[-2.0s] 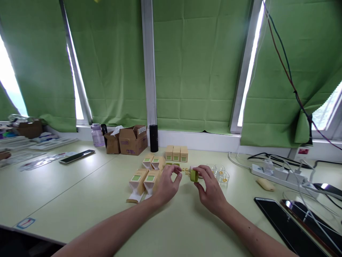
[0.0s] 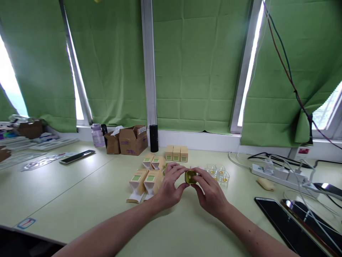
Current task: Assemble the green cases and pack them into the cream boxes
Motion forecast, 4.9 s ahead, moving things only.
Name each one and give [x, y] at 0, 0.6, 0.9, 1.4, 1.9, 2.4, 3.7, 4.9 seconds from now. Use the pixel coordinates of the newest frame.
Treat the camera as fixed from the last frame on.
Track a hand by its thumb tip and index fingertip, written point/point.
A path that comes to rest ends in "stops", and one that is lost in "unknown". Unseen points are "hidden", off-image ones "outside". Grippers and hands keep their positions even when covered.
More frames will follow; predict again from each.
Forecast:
green case lid: [190, 177] [190, 177] [190, 177] [191, 176] [194, 173] [192, 180] [185, 170] [183, 168]
left hand: [187, 182]/[190, 171] [187, 182]/[190, 170] [187, 182]/[190, 171] [188, 183]/[189, 169] [184, 181]/[190, 170] [186, 184]/[193, 173] [187, 175]/[185, 165] [185, 174]/[182, 163]
right hand: [196, 183]/[189, 178] [196, 183]/[187, 178] [196, 182]/[187, 179] [197, 182]/[189, 177] [198, 173]/[194, 177] [197, 172]/[193, 182] [205, 176]/[200, 169] [203, 167]/[199, 168]

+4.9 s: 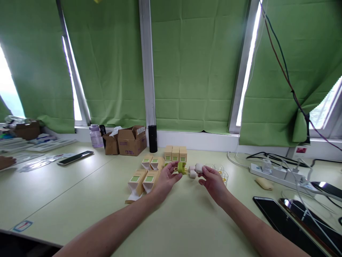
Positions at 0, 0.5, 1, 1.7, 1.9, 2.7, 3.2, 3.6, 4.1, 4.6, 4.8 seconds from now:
green case lid: [182, 168] [182, 168] [183, 169] [185, 173] [184, 172] [187, 177] [187, 177] [188, 177] [187, 175] [186, 175] [185, 172]
white rounded insert: [199, 168] [197, 170] [197, 173] [198, 173] [195, 173] [192, 176] [192, 177] [192, 177] [191, 176] stops
left hand: [184, 174]/[180, 163] [184, 174]/[181, 163] [185, 176]/[182, 164] [185, 182]/[185, 167] [184, 180]/[184, 167] [185, 185]/[187, 170] [186, 185]/[187, 172] [187, 186]/[188, 172] [188, 183]/[188, 166] [188, 182]/[187, 166] [187, 179]/[188, 167]
right hand: [201, 167]/[198, 168] [200, 170]/[196, 168] [197, 176]/[196, 169] [194, 173]/[193, 169] [195, 175]/[193, 169] [190, 177]/[188, 177] [191, 175]/[189, 179] [191, 175]/[188, 179] [190, 176]/[189, 172] [190, 176]/[192, 177] [189, 179]/[191, 177]

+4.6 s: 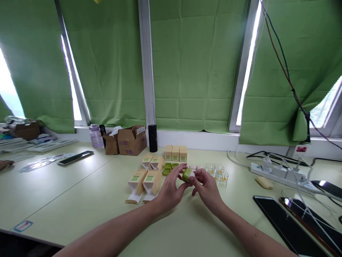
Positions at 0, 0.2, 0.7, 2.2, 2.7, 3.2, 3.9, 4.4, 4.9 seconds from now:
left hand: [188, 182]/[187, 166] [187, 179]/[188, 166] [190, 181]/[192, 169] [193, 182]/[191, 169] [192, 181]/[191, 171] [192, 181]/[190, 171] [186, 174]/[190, 169] [183, 179]/[186, 166] [187, 184]/[192, 169]
right hand: [190, 176]/[192, 177] [189, 179]/[191, 176] [193, 182]/[187, 173] [193, 183]/[187, 171] [192, 184]/[186, 171] [192, 184]/[186, 170] [192, 181]/[190, 170] [195, 171]/[193, 169] [195, 171]/[192, 178]

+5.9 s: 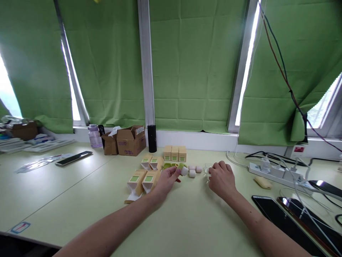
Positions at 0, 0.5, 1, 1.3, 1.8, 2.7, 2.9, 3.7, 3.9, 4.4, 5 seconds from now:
green case lid: [181, 168] [179, 166] [178, 166] [178, 166] [176, 165] [179, 168] [180, 169] [184, 172] stops
white rounded insert: [184, 171] [182, 169] [181, 169] [181, 169] [180, 168] [182, 171] [183, 171] [187, 176] stops
clear case base: [209, 176] [196, 179] [188, 189] [187, 190] [192, 176] [191, 179] stops
left hand: [182, 168]/[185, 173] [180, 166]/[183, 171] [179, 166]/[182, 170] [180, 166]/[182, 171] [178, 165]/[180, 169] [181, 168]/[182, 169] [182, 170]/[182, 169] [186, 173]/[185, 169] [186, 174]/[185, 170] [187, 176]/[184, 170] [188, 178]/[185, 173]
right hand: [213, 177]/[210, 177] [202, 183]/[198, 182] [195, 196]/[187, 183] [194, 198]/[187, 182] [198, 175]/[190, 174] [192, 185]/[193, 170] [192, 184]/[192, 170] [193, 181]/[191, 171] stops

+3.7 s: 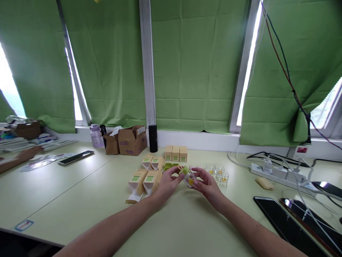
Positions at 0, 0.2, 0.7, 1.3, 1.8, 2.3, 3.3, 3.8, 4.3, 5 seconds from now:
green case lid: [185, 172] [185, 172] [186, 173] [186, 173] [187, 175] [188, 175] [189, 174] [195, 170] [189, 174] [186, 177]
white rounded insert: [188, 176] [188, 176] [189, 177] [189, 178] hidden hidden hidden [197, 173] hidden hidden
clear case base: [190, 181] [190, 180] [191, 180] [191, 180] [190, 182] [190, 180] [190, 179] [197, 174] [192, 178] [187, 183]
left hand: [187, 173]/[186, 169] [187, 174]/[186, 170] [188, 176]/[185, 170] [189, 177]/[186, 173] [190, 178]/[189, 173] [189, 176]/[186, 169] [188, 179]/[187, 172] [186, 175]/[186, 170] [189, 179]/[186, 169] [184, 185]/[188, 174]
right hand: [194, 181]/[193, 170] [194, 181]/[192, 170] [194, 180]/[192, 171] [193, 181]/[192, 171] [190, 185]/[190, 172] [190, 183]/[191, 171] [192, 180]/[192, 172] [200, 171]/[198, 169] [196, 177]/[197, 166] [196, 177]/[198, 169]

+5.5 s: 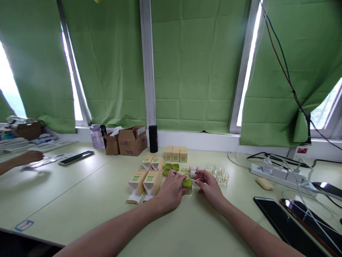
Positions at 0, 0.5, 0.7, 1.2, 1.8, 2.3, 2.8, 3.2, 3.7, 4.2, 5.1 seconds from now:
cream box with green label: [151, 181] [151, 181] [151, 181] [151, 181] [152, 187] [177, 159] [196, 159] [194, 155] [189, 172] [189, 171] [187, 163]
left hand: [186, 190]/[190, 181] [187, 191]/[190, 179] [187, 186]/[186, 173] [165, 169]/[164, 162] [159, 178]/[158, 167] [176, 165]/[176, 159] [191, 166]/[196, 160] [186, 163]/[184, 148] [179, 169]/[184, 156] [178, 170]/[184, 160] [184, 167]/[181, 158]
right hand: [195, 181]/[196, 175] [195, 181]/[195, 176] [195, 181]/[195, 176] [196, 181]/[196, 176] [196, 181]/[196, 176] [198, 172]/[199, 172] [193, 166]/[195, 165] [194, 161]/[196, 154] [198, 179]/[193, 163] [196, 179]/[194, 162] [195, 173]/[192, 162]

